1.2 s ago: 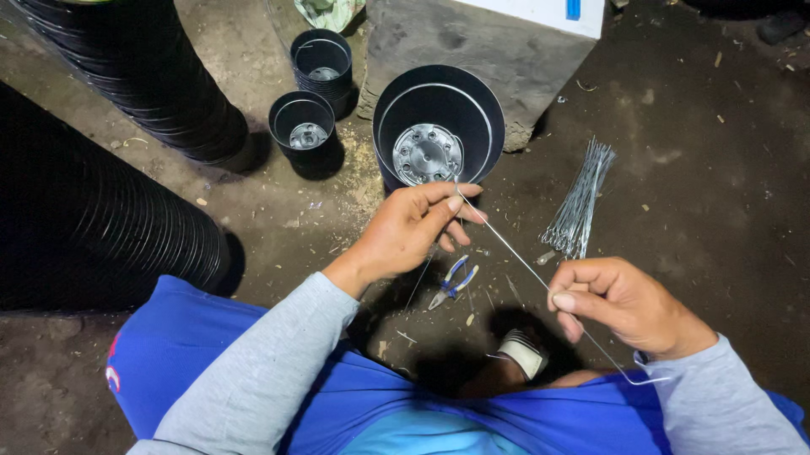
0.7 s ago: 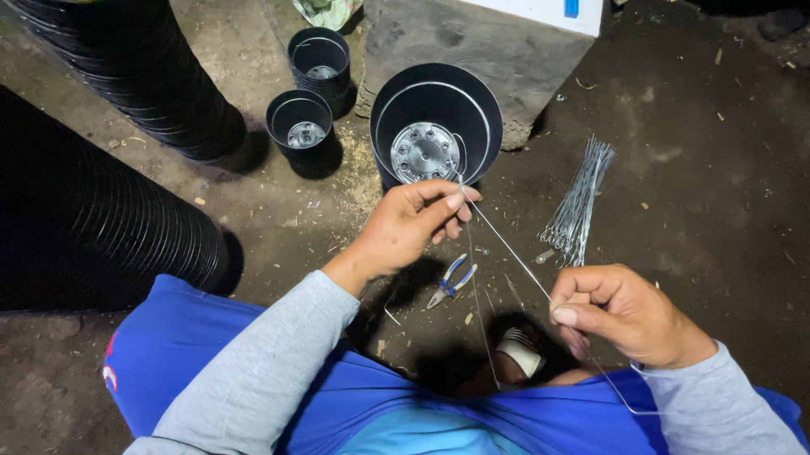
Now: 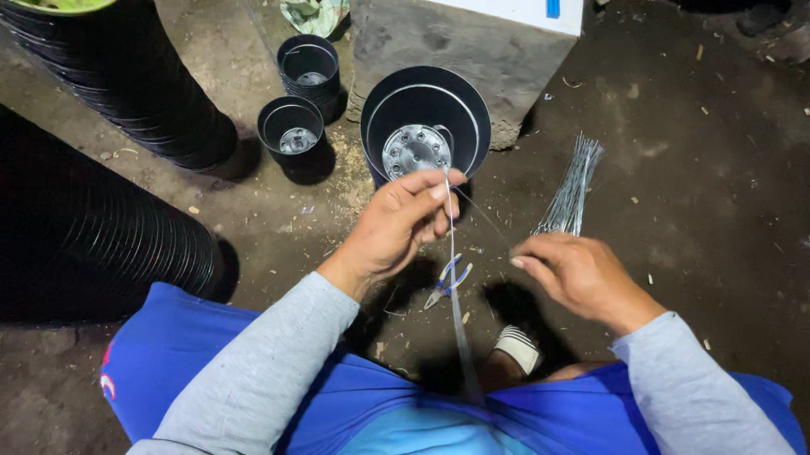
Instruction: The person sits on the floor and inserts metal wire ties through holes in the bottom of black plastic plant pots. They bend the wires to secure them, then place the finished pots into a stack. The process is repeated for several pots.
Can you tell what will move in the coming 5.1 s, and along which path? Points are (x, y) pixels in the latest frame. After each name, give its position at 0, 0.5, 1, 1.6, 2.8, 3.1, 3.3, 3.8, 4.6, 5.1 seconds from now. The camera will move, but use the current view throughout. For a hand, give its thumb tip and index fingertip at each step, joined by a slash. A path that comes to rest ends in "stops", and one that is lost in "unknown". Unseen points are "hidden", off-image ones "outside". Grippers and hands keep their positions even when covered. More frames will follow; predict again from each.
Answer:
bent metal wire hanger: (461, 227) (419, 171) (462, 158) (425, 139) (679, 62) (629, 49) (623, 56) (613, 60) (580, 51) (586, 50)
left hand: (438, 190)/(458, 180) (398, 142)/(407, 122) (423, 147)/(431, 123) (427, 152)/(409, 106) (441, 191)/(456, 176) (455, 193)/(467, 176) (459, 191)/(475, 171) (451, 186)/(455, 171) (486, 173)/(488, 158) (471, 164)/(479, 155)
right hand: (520, 264)/(521, 252) (563, 251)/(575, 218) (582, 205)/(595, 187) (449, 280)/(454, 270) (536, 226)/(529, 220) (527, 232)/(520, 222) (526, 235)/(520, 227) (528, 231)/(522, 221) (518, 234)/(513, 224) (521, 227)/(515, 218)

